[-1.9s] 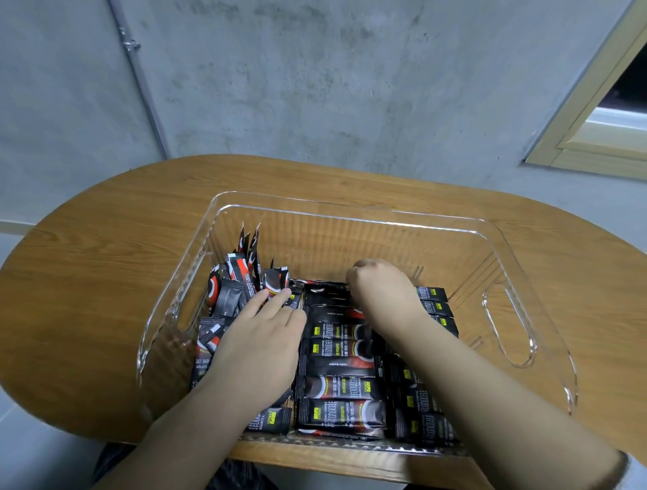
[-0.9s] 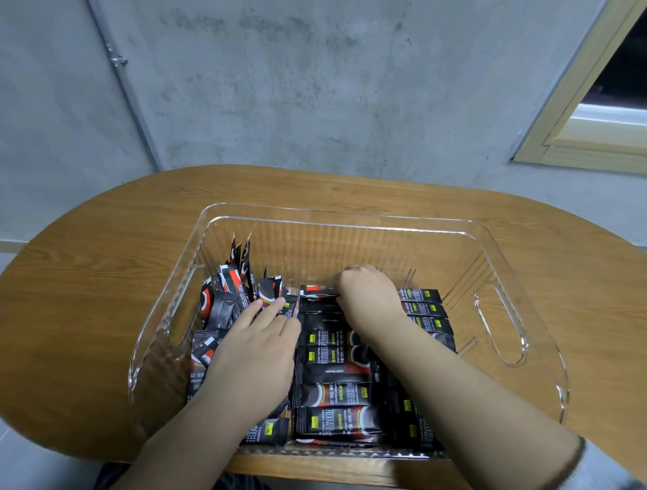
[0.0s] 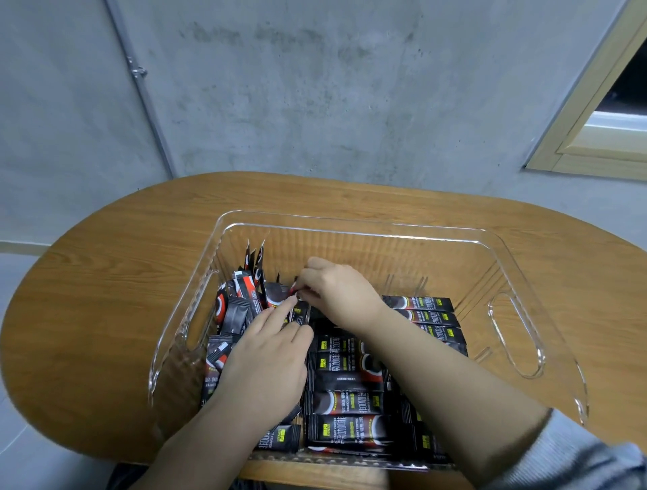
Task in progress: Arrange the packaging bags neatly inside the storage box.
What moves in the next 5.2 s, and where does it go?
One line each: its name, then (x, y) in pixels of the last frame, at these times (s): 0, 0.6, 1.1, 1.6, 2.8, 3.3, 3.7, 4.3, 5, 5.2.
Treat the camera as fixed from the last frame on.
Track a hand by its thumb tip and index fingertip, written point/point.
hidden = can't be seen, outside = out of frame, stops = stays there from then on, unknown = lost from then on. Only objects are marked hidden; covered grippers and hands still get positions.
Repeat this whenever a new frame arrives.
black and red coffee stick packet: (293, 291) (338, 311) (325, 309) hidden hidden hidden hidden hidden hidden hidden
black coffee stick packet with yellow label: (260, 264) (260, 264) (260, 264) (260, 264) (260, 264) (263, 269) (267, 278) (267, 282) (348, 306) (348, 309)
right hand: (305, 291)/(310, 290) (358, 308)/(361, 301) (349, 306)/(348, 307) (318, 300)/(295, 290) (278, 265)/(264, 234) (280, 258)/(272, 254) (279, 262)/(282, 266) (292, 274)/(283, 271) (372, 298)/(375, 300) (374, 299)/(375, 304)

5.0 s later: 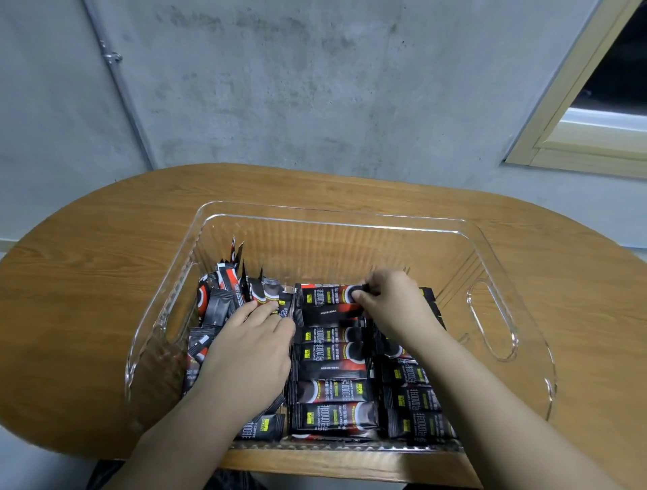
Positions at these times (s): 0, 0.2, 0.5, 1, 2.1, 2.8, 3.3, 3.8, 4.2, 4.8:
black coffee stick packet with yellow label: (332, 296) (332, 299) (332, 317) (326, 334) stops
black coffee stick packet with yellow label: hidden hidden hidden hidden hidden (275, 294) (274, 299) (277, 298) (333, 310) (329, 351)
left hand: (280, 361)/(282, 350) (278, 360)/(281, 350) (279, 361)/(282, 348) (282, 368)/(299, 346) (283, 368)/(305, 339) (284, 358)/(282, 357) (281, 359)/(279, 357) (281, 356)/(281, 351) (279, 360)/(277, 353) (291, 382)/(283, 357)
right hand: (355, 288)/(358, 290) (357, 289)/(358, 295) (362, 301)/(360, 316) (348, 326)/(352, 319) (336, 334)/(331, 320) (281, 296)/(262, 279) (277, 308)/(267, 285) (284, 289)/(284, 289) (364, 294)/(367, 306) (353, 334)/(369, 340)

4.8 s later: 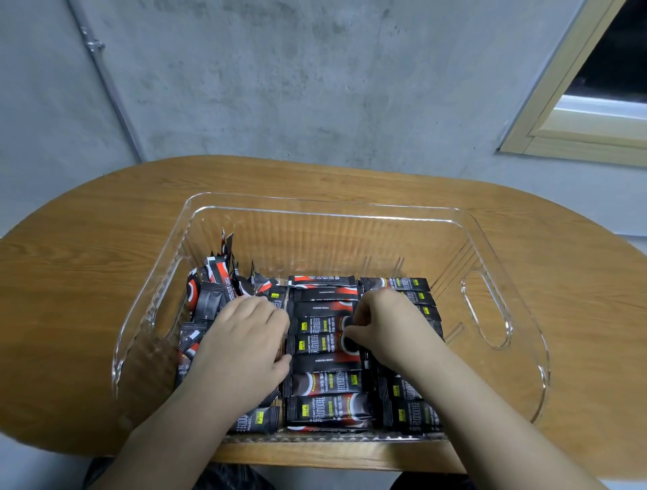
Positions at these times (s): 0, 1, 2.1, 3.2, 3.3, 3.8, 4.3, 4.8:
black coffee stick packet with yellow label: (265, 286) (261, 286) (327, 377) (329, 407) stops
black coffee stick packet with yellow label: hidden hidden (262, 289) (262, 288) (262, 289) (264, 283) (328, 306) (322, 383)
left hand: (286, 374)/(278, 350) (265, 361)/(280, 345) (275, 356)/(282, 337) (269, 346)/(266, 352) (270, 347)/(265, 356) (283, 326)/(269, 348) (284, 323)/(271, 344) (283, 318)/(280, 328)
right hand: (347, 325)/(364, 332) (261, 274)/(259, 271) (362, 352)/(366, 372) (262, 292)/(277, 285) (263, 293)/(281, 288) (260, 281)/(271, 286) (317, 288)/(323, 304) (312, 374)/(306, 370)

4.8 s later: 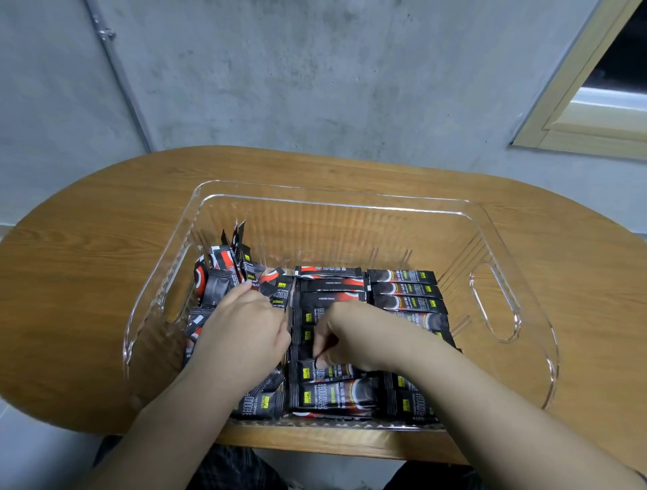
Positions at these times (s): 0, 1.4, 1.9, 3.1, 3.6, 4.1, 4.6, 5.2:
black coffee stick packet with yellow label: (328, 372) (344, 363) stops
black and red coffee stick packet: hidden (261, 283) (296, 266) (318, 353) (342, 345) stops
left hand: (290, 307)/(286, 317) (275, 332)/(267, 345) (277, 332)/(266, 344) (286, 363)/(274, 343) (287, 362)/(284, 344) (291, 356)/(279, 336) (290, 353)/(278, 335) (287, 349)/(281, 345)
right hand: (317, 362)/(312, 359) (266, 285)/(263, 284) (330, 237)/(326, 243) (333, 348)/(322, 343) (362, 314)/(357, 311) (341, 284)/(336, 281) (332, 294)/(322, 278) (260, 271)/(263, 256)

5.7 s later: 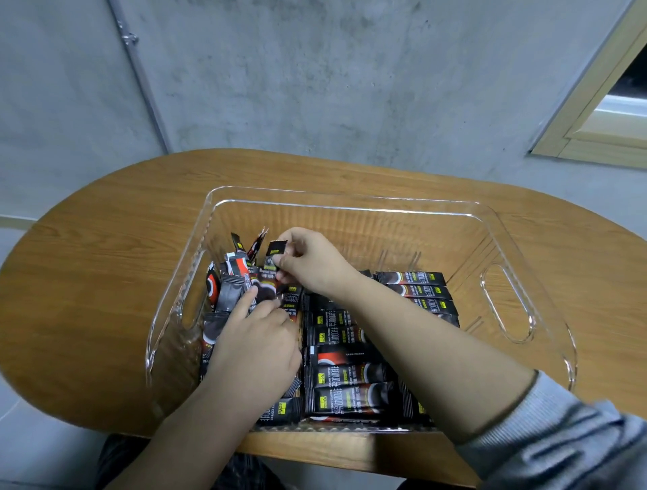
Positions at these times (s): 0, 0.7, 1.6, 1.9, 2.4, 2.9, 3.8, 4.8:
black coffee stick packet with yellow label: (271, 267) (340, 270) hidden hidden hidden (326, 277) stops
black coffee stick packet with yellow label: hidden (292, 291) (292, 291) (285, 287) (284, 266) (343, 278) hidden hidden
black and red coffee stick packet: (257, 245) (257, 245) (257, 245) (257, 245) (257, 245) (257, 245) (257, 245) (343, 278)
left hand: (293, 342)/(281, 352) (285, 354)/(282, 348) (285, 356)/(279, 348) stops
right hand: (277, 256)/(279, 253) (365, 261)/(376, 265) (295, 290)/(296, 273) (287, 293)/(298, 278) (289, 243)/(297, 240) (377, 270)/(380, 273) (302, 278)/(300, 255) (356, 274)/(366, 281)

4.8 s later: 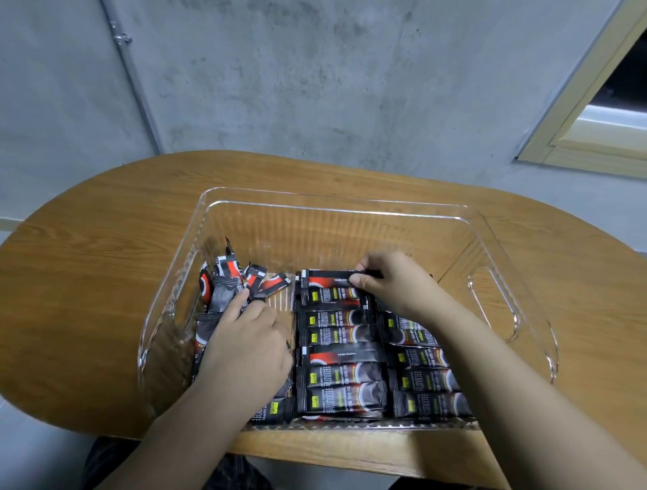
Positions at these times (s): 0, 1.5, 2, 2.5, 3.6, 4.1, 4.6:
black and red coffee stick packet: (335, 279) (321, 321) stops
black coffee stick packet with yellow label: (228, 267) (228, 267) (228, 267) (230, 271) (333, 340) (329, 340) (323, 338)
right hand: (348, 275)/(358, 282) (336, 320)/(328, 312) (271, 278)/(246, 247) (237, 274)/(228, 265) (359, 335)/(359, 327) (342, 349)/(343, 327) (326, 341)/(341, 325)

